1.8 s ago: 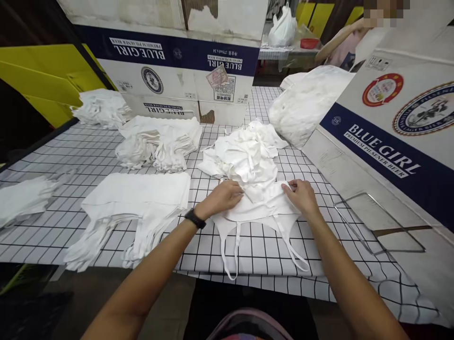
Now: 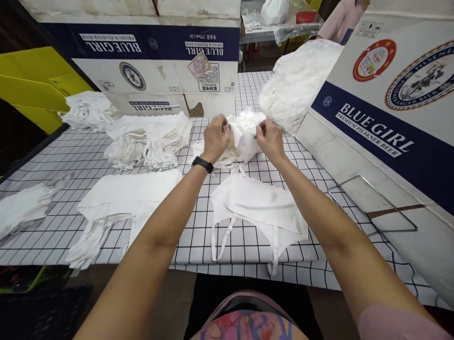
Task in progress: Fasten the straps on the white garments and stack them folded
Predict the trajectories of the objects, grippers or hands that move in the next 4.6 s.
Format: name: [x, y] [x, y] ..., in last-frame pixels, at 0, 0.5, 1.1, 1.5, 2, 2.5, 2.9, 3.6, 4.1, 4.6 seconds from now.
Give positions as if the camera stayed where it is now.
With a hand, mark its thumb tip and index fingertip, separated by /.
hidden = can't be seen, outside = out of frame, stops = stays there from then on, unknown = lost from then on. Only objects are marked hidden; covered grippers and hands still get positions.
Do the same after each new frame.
white strappy camisole top: [258, 207] [262, 207] [261, 206] [260, 206] [260, 208] [263, 206] [262, 206] [261, 206] [264, 198] [265, 194]
left hand: [227, 129]/[229, 129] [237, 176]/[240, 174] [232, 179]/[233, 175] [230, 181]/[228, 179] [225, 181]/[230, 177] [227, 179]/[226, 178] [228, 178]/[225, 177] [228, 173]/[223, 174] [223, 169]/[207, 167] [186, 136]/[157, 130]
right hand: [256, 130]/[253, 132] [291, 188]/[292, 188] [296, 199]/[299, 198] [297, 201]/[298, 200] [304, 200]/[296, 194] [302, 199]/[297, 194] [302, 198]/[302, 195] [303, 199]/[298, 196] [317, 187]/[314, 183] [361, 152]/[361, 147]

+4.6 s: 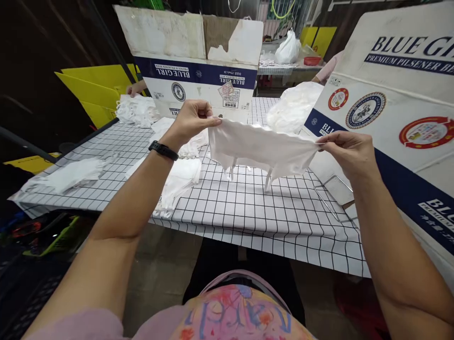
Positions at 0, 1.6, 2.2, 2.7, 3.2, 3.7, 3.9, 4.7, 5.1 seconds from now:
white strappy camisole top: [261, 150] [172, 219] [158, 186] [172, 177] [170, 175] [175, 174] [167, 174] [165, 170] [165, 170]
left hand: [225, 124]/[210, 121] [36, 221]/[24, 220] [115, 169]/[116, 168] [139, 162]/[142, 158] [141, 158]/[142, 156] [140, 158]/[142, 156] [139, 165]/[139, 164] [153, 167]/[156, 162] [226, 167]/[229, 169]
right hand: [317, 145]/[316, 141] [227, 196]/[231, 184] [190, 170]/[190, 170] [196, 163]/[196, 163] [196, 161]/[196, 159] [194, 160]/[194, 157] [184, 177]/[179, 169] [213, 178]/[208, 173] [246, 143]/[246, 140]

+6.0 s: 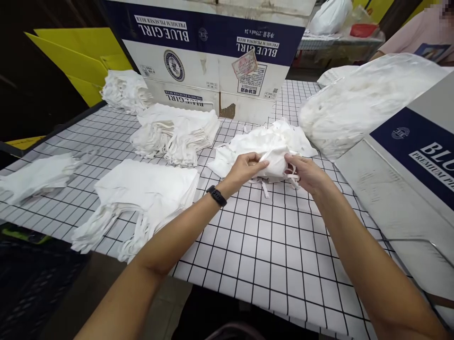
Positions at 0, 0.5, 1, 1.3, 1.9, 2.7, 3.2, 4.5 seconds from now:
white strappy camisole top: [275, 161] [281, 216] [261, 239] [254, 237] [253, 281] [283, 275] [276, 265] [274, 281]
left hand: [273, 161]/[264, 166] [271, 231]/[257, 227] [234, 258]/[234, 250] [230, 251]/[232, 249] [225, 329]/outside [223, 269]/[245, 263] [231, 282]/[243, 277] [260, 258]/[255, 256]
right hand: [282, 154]/[284, 163] [313, 219]/[313, 235] [290, 292]/[288, 285] [285, 231]/[280, 215] [284, 251]/[276, 249] [330, 306]/[325, 290] [271, 276]/[260, 267] [286, 266]/[281, 253]

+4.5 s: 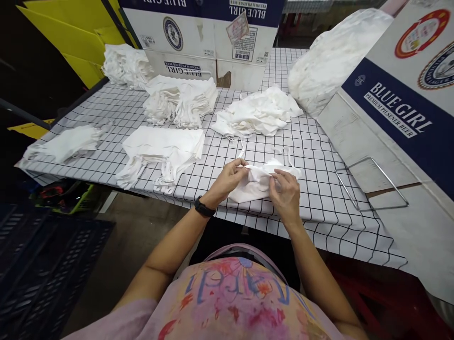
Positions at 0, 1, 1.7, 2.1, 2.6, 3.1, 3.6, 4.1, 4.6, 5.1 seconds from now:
white strappy camisole top: [261, 181] [255, 181] [260, 185] [260, 185] [268, 182] [277, 167] [278, 154] [262, 170] [280, 161] [272, 178]
left hand: [252, 167]/[249, 169] [246, 153]/[242, 160] [238, 194]/[237, 186] [238, 174]/[242, 169] [236, 167]/[234, 169] [207, 122]/[198, 131] [225, 81]/[215, 88] [290, 143]/[303, 128] [288, 158]/[283, 149] [293, 155]/[305, 127]
right hand: [270, 178]/[268, 175] [278, 175]/[273, 175] [282, 197]/[283, 192] [286, 178]/[283, 175] [315, 166]/[313, 168] [352, 154]/[352, 160] [346, 168]/[348, 171] [271, 163]/[287, 125] [296, 141]/[300, 139] [297, 154]/[304, 131]

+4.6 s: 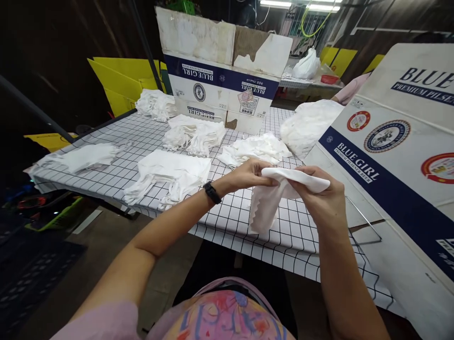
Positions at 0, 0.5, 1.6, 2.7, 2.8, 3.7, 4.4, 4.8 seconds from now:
white strappy camisole top: [277, 189] [271, 201] [272, 205] [325, 191] [327, 193] [303, 169] [334, 108] [380, 130]
left hand: [282, 187]/[279, 180] [286, 185]/[293, 167] [285, 185]/[282, 174] [257, 190]/[261, 181] [258, 189]/[261, 181] [245, 131]/[243, 130] outside [223, 18]/outside
right hand: [287, 176]/[290, 175] [289, 185]/[293, 170] [287, 195]/[290, 190] unknown

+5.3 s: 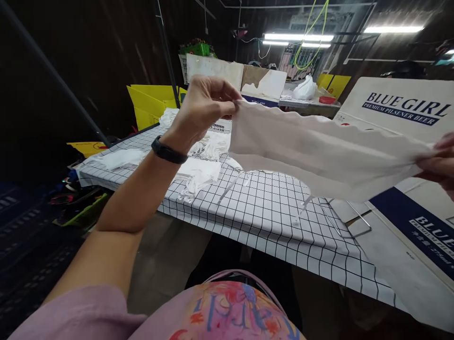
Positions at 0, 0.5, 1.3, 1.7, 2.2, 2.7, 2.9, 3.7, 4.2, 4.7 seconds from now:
white strappy camisole top: [323, 153] [290, 213] [263, 195] [264, 192] stops
left hand: [245, 106]/[242, 102] [236, 171]/[235, 162] [238, 175]/[241, 173] [280, 203]/[286, 201] [293, 218]/[299, 204] [293, 218]/[298, 203] [294, 219]/[299, 203] [292, 199]/[297, 194] [273, 200]/[276, 200] [274, 198]/[274, 202]

